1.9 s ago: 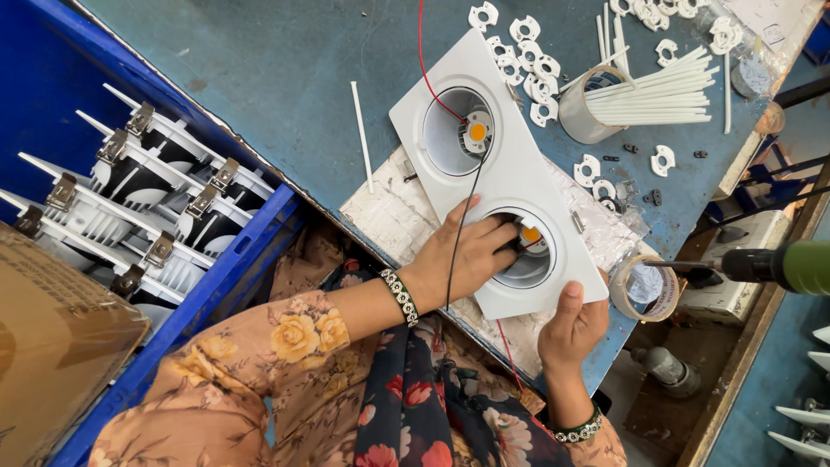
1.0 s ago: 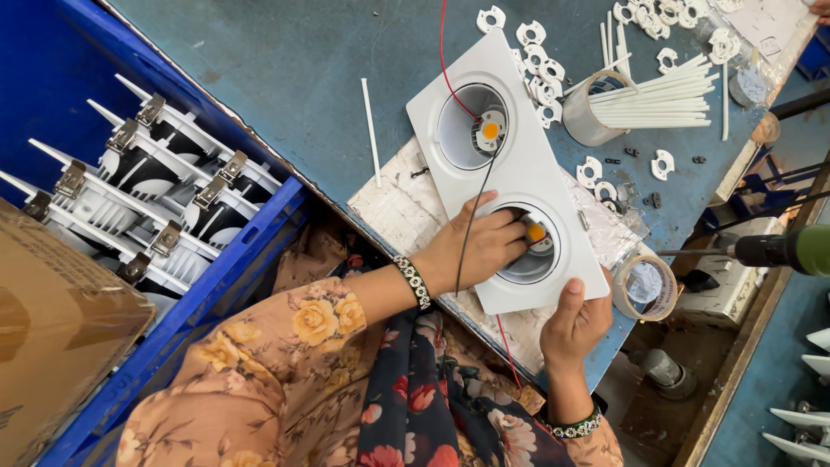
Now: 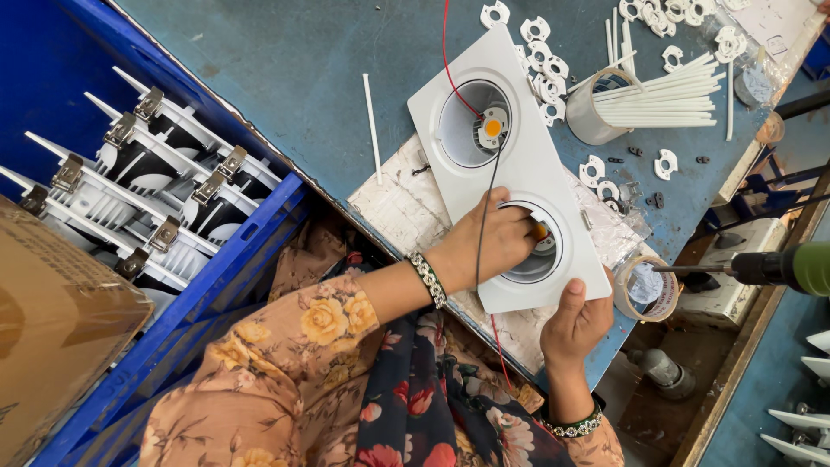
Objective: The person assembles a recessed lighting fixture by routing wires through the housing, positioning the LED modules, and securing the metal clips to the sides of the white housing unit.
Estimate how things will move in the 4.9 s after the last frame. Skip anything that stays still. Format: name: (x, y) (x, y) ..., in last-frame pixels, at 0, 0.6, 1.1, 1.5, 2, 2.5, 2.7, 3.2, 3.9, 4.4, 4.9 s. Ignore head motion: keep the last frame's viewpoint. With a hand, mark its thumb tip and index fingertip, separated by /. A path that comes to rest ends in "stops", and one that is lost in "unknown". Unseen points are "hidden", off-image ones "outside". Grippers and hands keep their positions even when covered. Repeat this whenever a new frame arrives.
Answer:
white twin-socket recessed light fixture with wires: (507, 174) (509, 177) (507, 175) (508, 174) (509, 174) (507, 178) (508, 177) (508, 180) (504, 188) (498, 187) (501, 195)
left hand: (518, 240)/(519, 244) (519, 245)/(525, 247) (511, 247)/(514, 249) (521, 243)/(525, 240) (511, 257)/(511, 259) (507, 249)/(511, 248) (516, 244)/(512, 243) (506, 249)/(508, 253) (512, 261)/(513, 261) (522, 262)/(517, 258) (519, 260)/(531, 253)

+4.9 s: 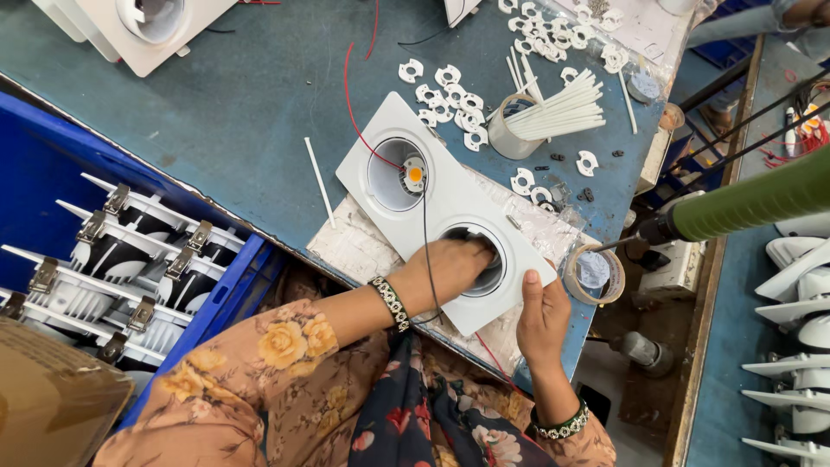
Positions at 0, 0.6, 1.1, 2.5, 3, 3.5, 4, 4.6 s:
white twin-socket recessed light fixture with wires: (444, 213) (442, 209) (441, 207) (437, 212) (425, 223) (419, 226) (417, 226) (422, 222)
left hand: (474, 267)/(483, 259) (472, 257)/(475, 247) (480, 255)/(467, 236) (463, 257)/(466, 255) (450, 272)/(454, 270) (454, 314)/(457, 311) (449, 257)/(454, 254) (351, 401)/(363, 403)
right hand: (531, 272)/(522, 257) (529, 268)/(523, 252) (527, 266)/(517, 253) (523, 265)/(511, 252) (523, 264)/(510, 254) (520, 263)/(507, 257) (520, 259)/(505, 253) (528, 260)/(519, 240)

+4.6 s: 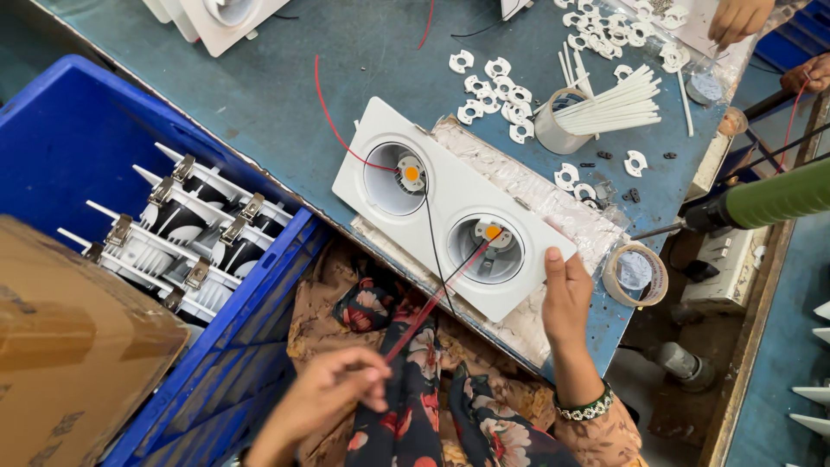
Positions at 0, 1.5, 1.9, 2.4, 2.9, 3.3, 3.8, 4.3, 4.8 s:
white twin-socket recessed light fixture with wires: (450, 211) (460, 183) (459, 189) (464, 192) (463, 192) (463, 190) (464, 185) stops
left hand: (373, 374)/(384, 378) (429, 250)/(440, 235) (430, 260)/(440, 250) (440, 275)/(444, 266) (439, 267)/(436, 259) (442, 270)/(433, 257) stops
right hand: (554, 253)/(547, 234) (485, 260)/(486, 245) (474, 273)/(474, 260) (475, 275)/(477, 266) (468, 276)/(474, 265) (468, 281)/(474, 266) (473, 279)/(474, 265) (477, 277)/(477, 261) (473, 276)/(477, 259)

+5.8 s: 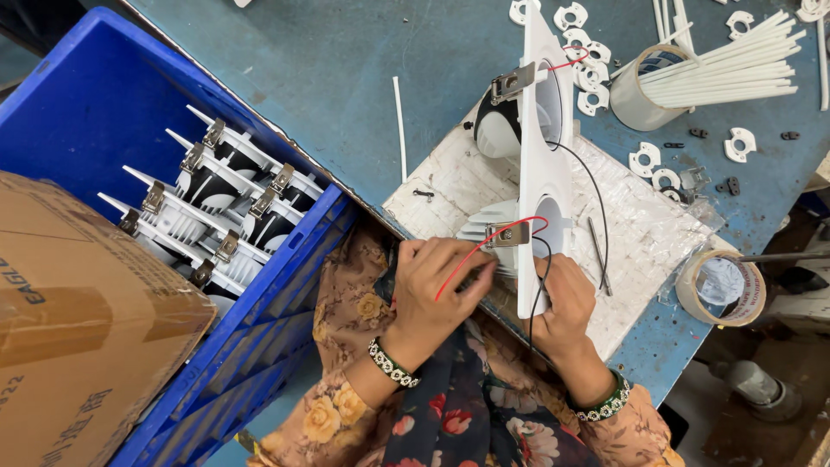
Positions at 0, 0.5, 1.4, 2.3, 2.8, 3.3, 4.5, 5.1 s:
white twin-socket recessed light fixture with wires: (528, 167) (525, 165) (521, 167) (523, 178) (526, 181) (523, 179) (521, 176) (521, 186)
left hand: (494, 266)/(485, 260) (490, 259)/(479, 248) (474, 249)/(468, 246) (486, 284)/(481, 259) (489, 295)/(487, 260) (483, 266)/(480, 259) (483, 263)/(478, 230) (481, 258)/(461, 217)
right hand: (522, 276)/(530, 261) (521, 280)/(528, 264) (520, 283)/(528, 265) (524, 281)/(525, 266) (523, 281)/(527, 264) (523, 280)/(527, 267) (520, 273)/(530, 266) (515, 299)/(539, 262)

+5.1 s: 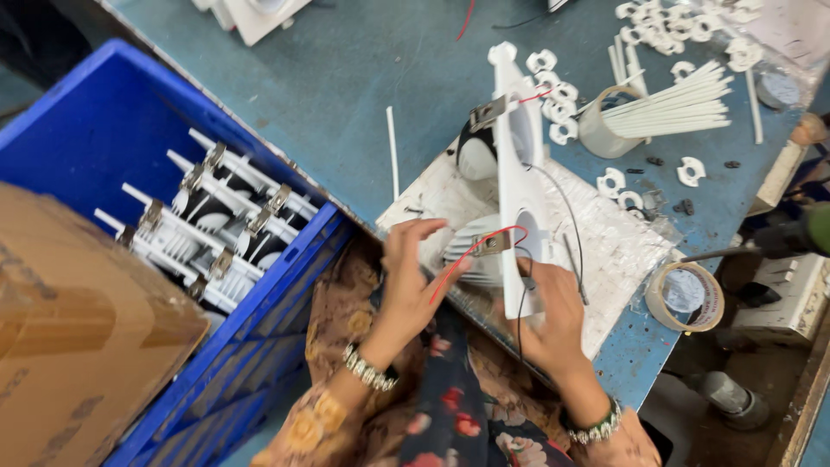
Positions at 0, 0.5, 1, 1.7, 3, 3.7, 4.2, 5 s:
white twin-socket recessed light fixture with wires: (503, 189) (528, 187) (536, 176) (576, 184) (480, 189) (451, 186) stops
left hand: (470, 261)/(451, 225) (540, 277)/(559, 258) (494, 296)/(552, 223) (582, 277)/(587, 209) (435, 244)/(429, 210) (375, 230)/(383, 200) (374, 234)/(380, 203) (368, 246)/(374, 220)
right hand: (503, 299)/(522, 262) (534, 289)/(529, 287) (526, 263)/(537, 217) (577, 247)/(563, 239) (466, 266)/(459, 258) (434, 260)/(425, 250) (433, 261)/(424, 255) (426, 265)/(414, 260)

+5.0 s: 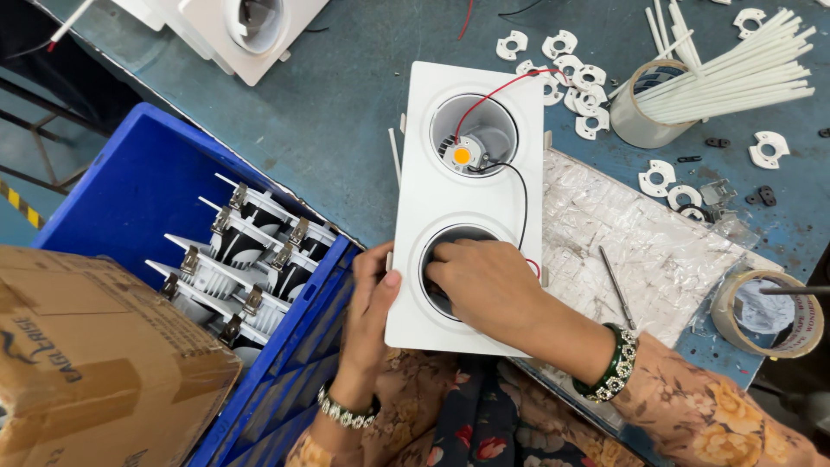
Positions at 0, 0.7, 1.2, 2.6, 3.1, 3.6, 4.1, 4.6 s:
white twin-socket recessed light fixture with wires: (468, 209) (519, 198) stops
left hand: (394, 274)/(401, 244) (453, 280)/(457, 263) (455, 288)/(454, 278) (470, 293)/(457, 291) (469, 297)/(463, 288) (459, 305)/(464, 297) (436, 321)/(455, 292) (437, 318)/(456, 280)
right hand: (455, 289)/(442, 283) (526, 273)/(510, 256) (527, 279)/(506, 257) (551, 296)/(562, 289) stops

